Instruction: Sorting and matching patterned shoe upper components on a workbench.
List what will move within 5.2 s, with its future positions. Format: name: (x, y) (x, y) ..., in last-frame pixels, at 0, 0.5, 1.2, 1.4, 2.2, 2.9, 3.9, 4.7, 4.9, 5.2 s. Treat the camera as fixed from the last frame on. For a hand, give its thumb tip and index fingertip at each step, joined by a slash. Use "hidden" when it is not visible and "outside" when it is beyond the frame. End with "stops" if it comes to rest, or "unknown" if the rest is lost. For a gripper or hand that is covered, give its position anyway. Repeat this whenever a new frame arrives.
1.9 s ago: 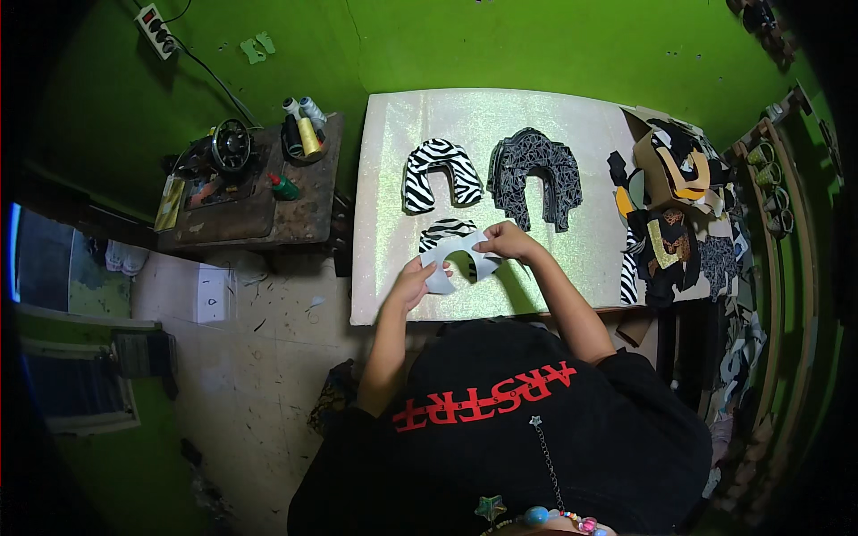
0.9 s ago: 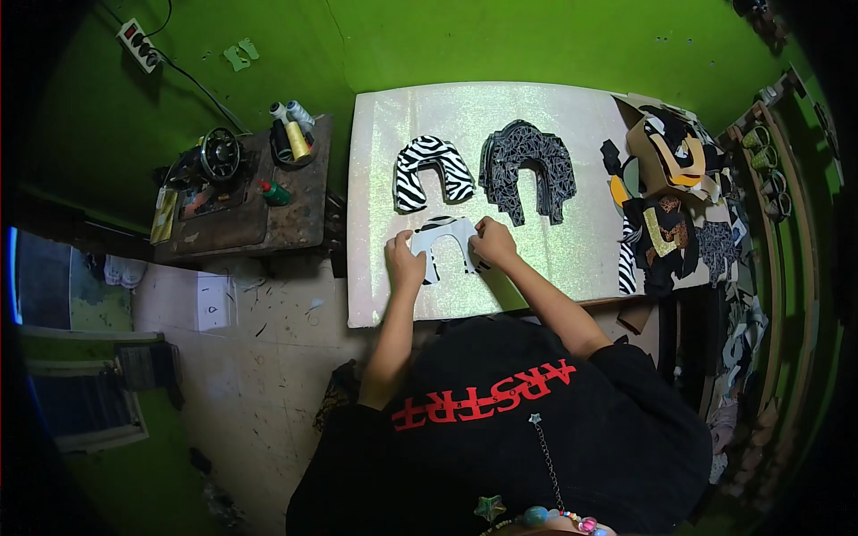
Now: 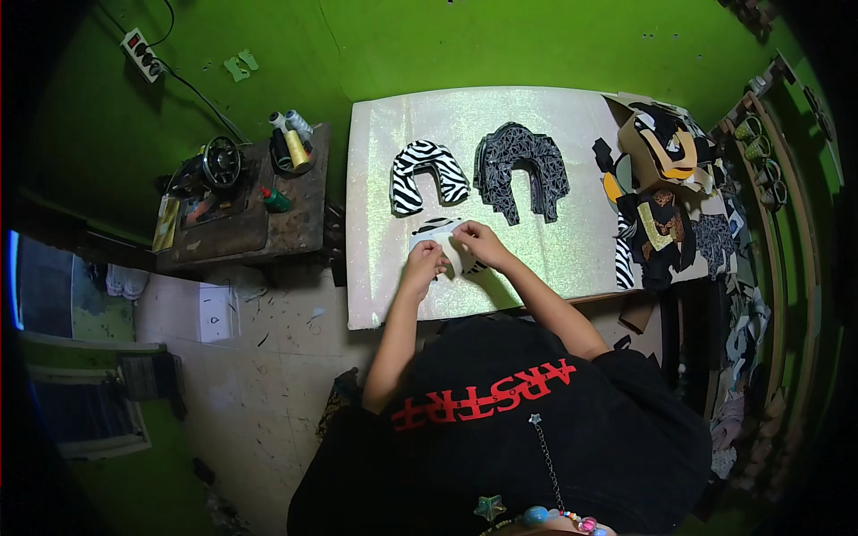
small white half-moon toe piece: (452, 252) (443, 244) (434, 227) stops
left hand: (440, 247)/(441, 248) (449, 256)/(444, 249) (419, 239)/(415, 232) (421, 242)/(414, 235) (479, 215)/(463, 189) (507, 170)/(477, 133) (511, 150)/(518, 161) (450, 169)/(446, 168) (442, 177)/(430, 182) (443, 173)/(430, 181)
right hand: (454, 235)/(454, 238) (447, 236)/(452, 247) (451, 228)/(456, 226) (453, 228)/(458, 223) (521, 200)/(538, 182) (530, 168)/(559, 141) (495, 121)/(506, 135) (459, 119)/(468, 105) (425, 144)/(431, 125) (414, 171)/(424, 150)

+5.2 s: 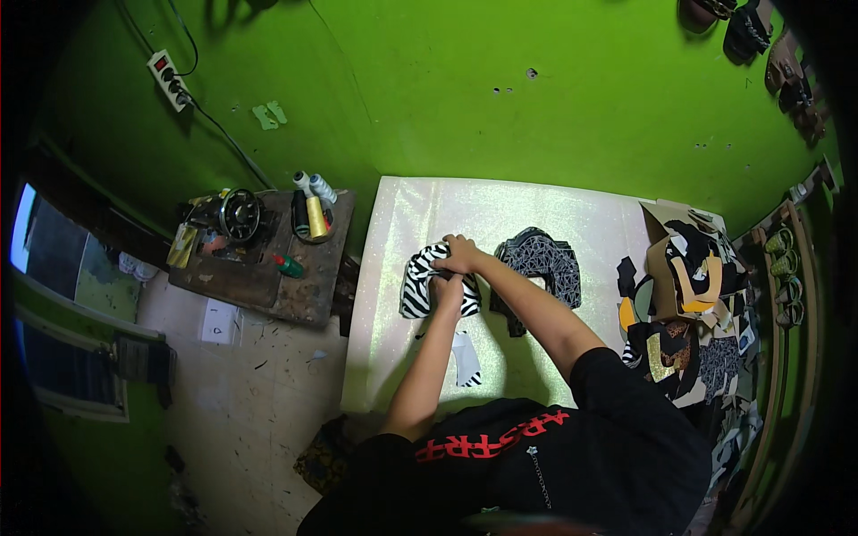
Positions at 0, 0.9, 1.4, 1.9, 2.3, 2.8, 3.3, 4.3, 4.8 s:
left hand: (461, 272)/(447, 273) (455, 293)/(444, 283) (430, 363)/(406, 342) (426, 365)/(410, 346) (450, 359)/(434, 337) (580, 362)/(582, 343) (629, 350)/(623, 346) (655, 246)/(648, 251) (648, 238)/(643, 238)
right hand: (431, 267)/(446, 241) (453, 273)/(458, 249) (478, 344)/(488, 321) (460, 355)/(475, 334) (499, 362)/(508, 343) (634, 361)/(640, 351) (667, 341)/(672, 333) (681, 267)/(682, 256) (690, 280)/(700, 274)

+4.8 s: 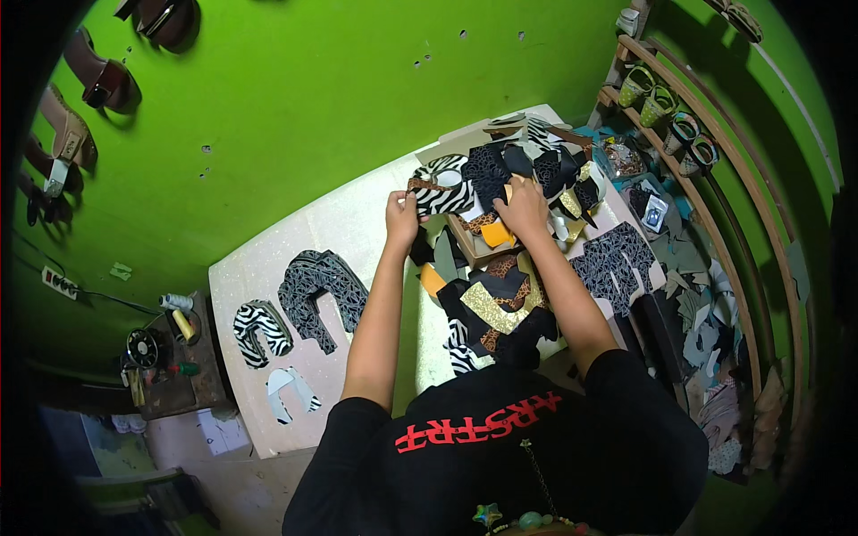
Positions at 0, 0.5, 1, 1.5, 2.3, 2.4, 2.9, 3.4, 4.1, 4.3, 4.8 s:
zebra-print upper with brown trim: (441, 186) (401, 216) (455, 246) (503, 296) (508, 305) stops
bunch of black and tan fabric pieces: (507, 174) (528, 167) (520, 174) (520, 174) (520, 174) (520, 174) (530, 171) (537, 174) (519, 191) stops
pale grey U-shaped lining piece: hidden (465, 181) (465, 181) (465, 181) (465, 181) (465, 181) (465, 181) (472, 179) (483, 174) (490, 178) (577, 154)
left hand: (412, 194)/(411, 196) (367, 236)/(368, 235) (453, 291)/(441, 287) (471, 309)/(465, 286) (463, 313)/(456, 303) (468, 319)/(460, 306) (461, 311)/(457, 303) (437, 304)/(434, 298) (431, 308)/(429, 302) (428, 284)/(423, 279) (425, 254)/(416, 239)
right hand: (497, 203)/(512, 187) (505, 183)/(537, 186) (469, 252)/(474, 228) (521, 289)/(511, 265) (503, 231)/(503, 220) (503, 206)/(503, 192) (486, 190)/(499, 172) (498, 165)/(501, 163) (504, 159)/(496, 147) (525, 165)/(514, 153) (585, 176)/(585, 166)

